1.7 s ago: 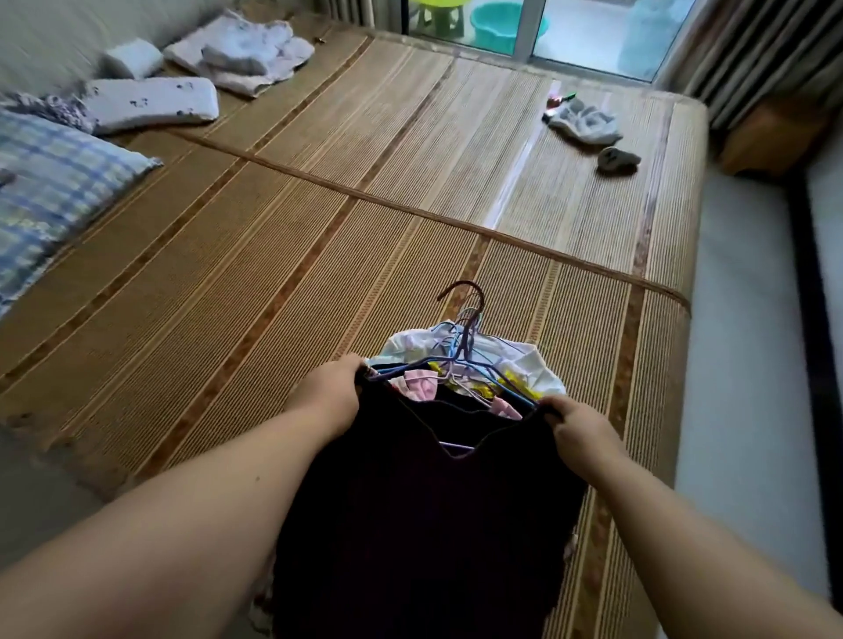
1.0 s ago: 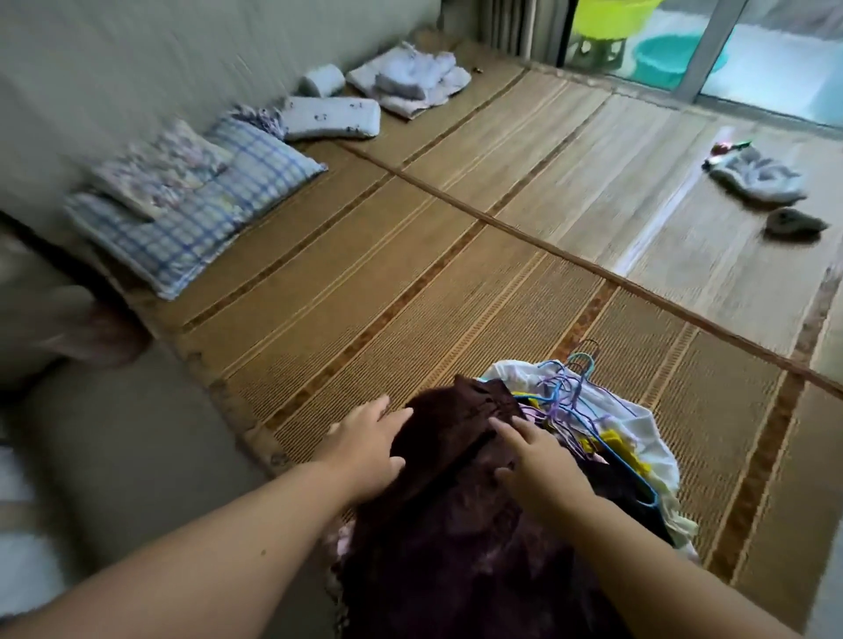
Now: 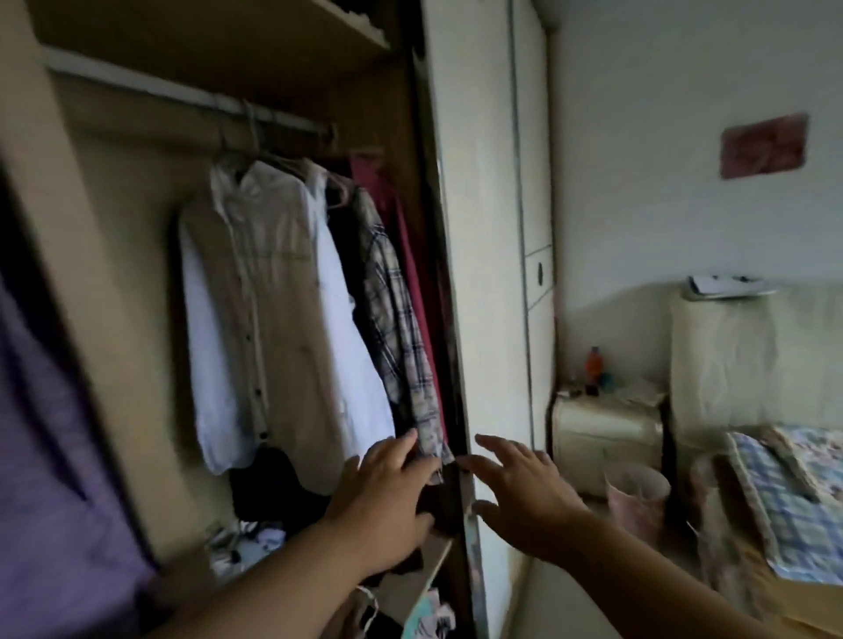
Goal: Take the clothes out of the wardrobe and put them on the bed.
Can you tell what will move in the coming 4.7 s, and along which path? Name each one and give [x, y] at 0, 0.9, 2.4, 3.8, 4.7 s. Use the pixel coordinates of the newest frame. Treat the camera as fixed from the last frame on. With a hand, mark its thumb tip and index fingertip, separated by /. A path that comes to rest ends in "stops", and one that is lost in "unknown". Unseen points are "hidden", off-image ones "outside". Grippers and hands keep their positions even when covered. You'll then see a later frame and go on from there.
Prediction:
white button-up shirt on hanger: [283, 329] [296, 301] [296, 253] outside hidden
left hand: [435, 504]/[444, 443] [242, 231]/[227, 183] [170, 135]/[115, 115] [563, 478]/[558, 487] unknown
right hand: [468, 498]/[449, 444] [292, 198]/[290, 162] [302, 143]/[314, 152] outside/[793, 635] unknown

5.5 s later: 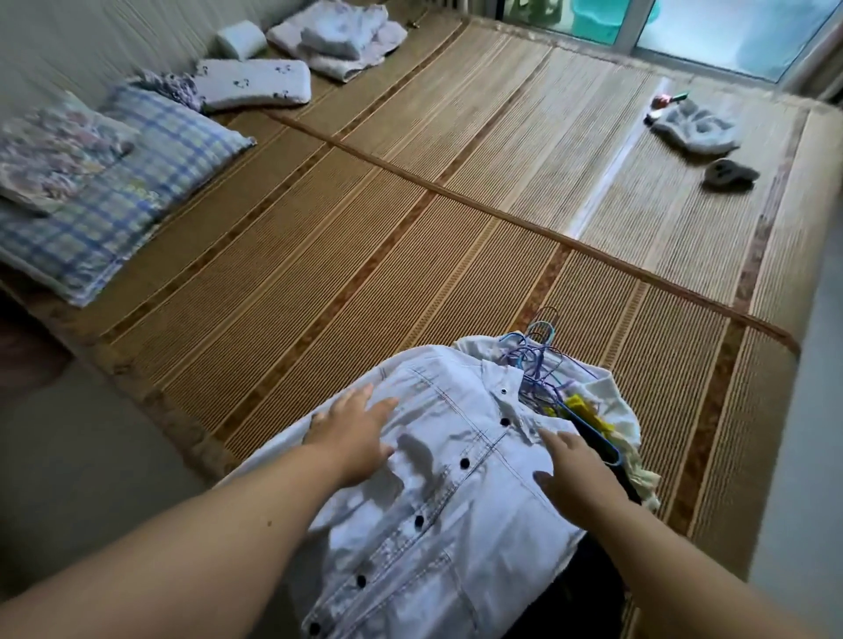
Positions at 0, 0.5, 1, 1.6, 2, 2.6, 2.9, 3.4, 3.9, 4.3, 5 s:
white button-up shirt on hanger: [428, 507] [356, 466] stops
left hand: [396, 440]/[394, 390] [108, 491]/[108, 400] unknown
right hand: [531, 469]/[539, 423] [174, 418]/[134, 365] unknown

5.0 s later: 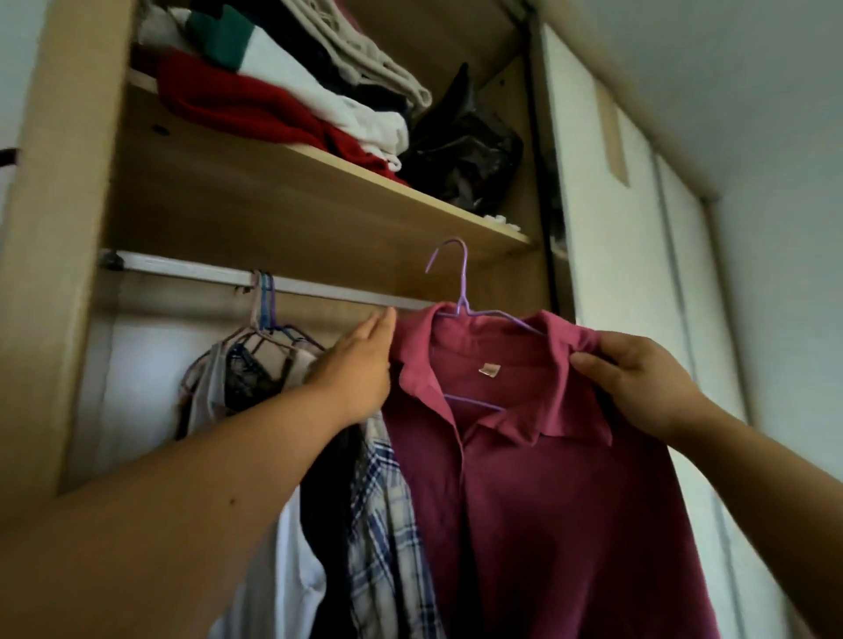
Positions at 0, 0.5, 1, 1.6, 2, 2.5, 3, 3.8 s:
magenta collared shirt on hanger: [527, 507] outside hidden hidden hidden hidden hidden hidden
left hand: [382, 357]/[386, 302] [581, 551]/[587, 561] outside outside unknown
right hand: [567, 353]/[549, 348] outside unknown

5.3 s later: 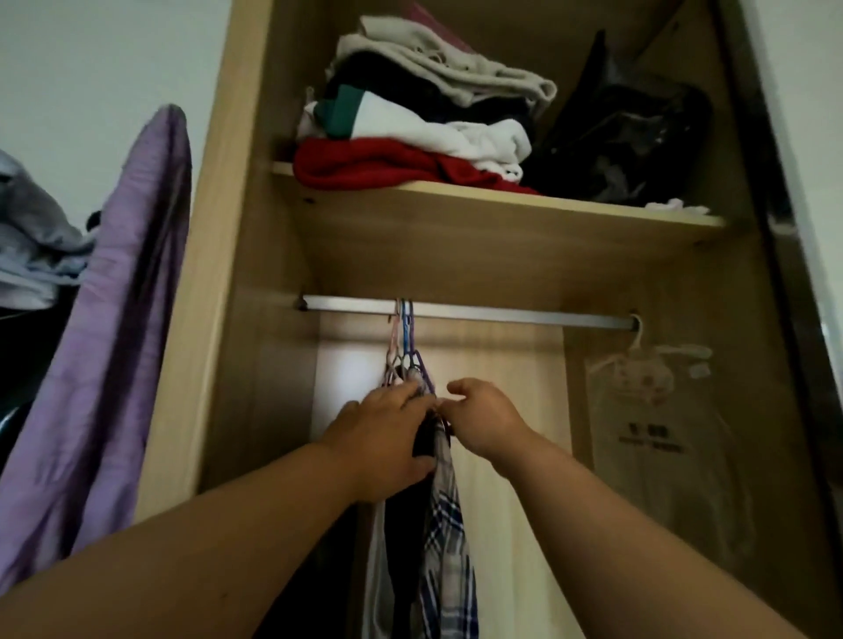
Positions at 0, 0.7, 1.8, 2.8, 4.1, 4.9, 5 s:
plaid shirt on blue hanger: [448, 540] [439, 525] hidden hidden hidden hidden hidden
black elastic-waist garment on hanger: [406, 547] [397, 518] hidden hidden hidden hidden hidden
white tank top on pink hanger: [375, 560] [367, 534] hidden hidden hidden hidden hidden
left hand: [438, 458]/[440, 386] [439, 408]/[432, 406] outside unknown
right hand: [434, 399]/[448, 385] [519, 357]/[511, 361] unknown

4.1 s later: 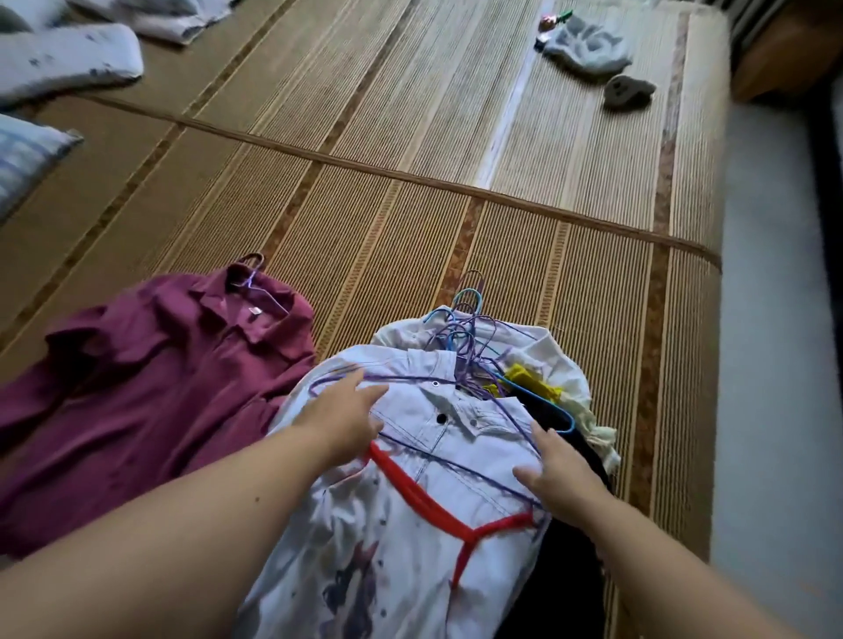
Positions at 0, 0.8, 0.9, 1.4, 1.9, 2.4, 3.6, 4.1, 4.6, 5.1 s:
white camisole with red straps on hanger: [375, 567] [388, 438] stops
right hand: [512, 465]/[532, 418] outside unknown

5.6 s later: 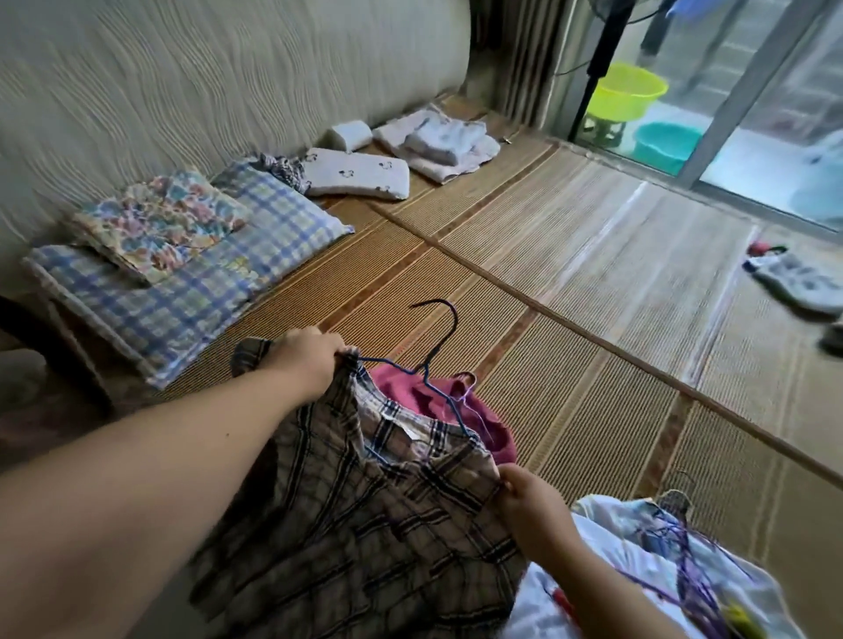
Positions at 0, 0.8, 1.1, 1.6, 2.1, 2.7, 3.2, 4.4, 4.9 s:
plaid shirt on blue hanger: [369, 527] [393, 515] [340, 554] [340, 554] hidden hidden hidden hidden hidden
left hand: [332, 345]/[338, 343] [382, 476]/[379, 440] [309, 494]/[306, 443] unknown
right hand: [489, 491]/[476, 484] [464, 472]/[463, 433] [375, 466]/[362, 420] unknown

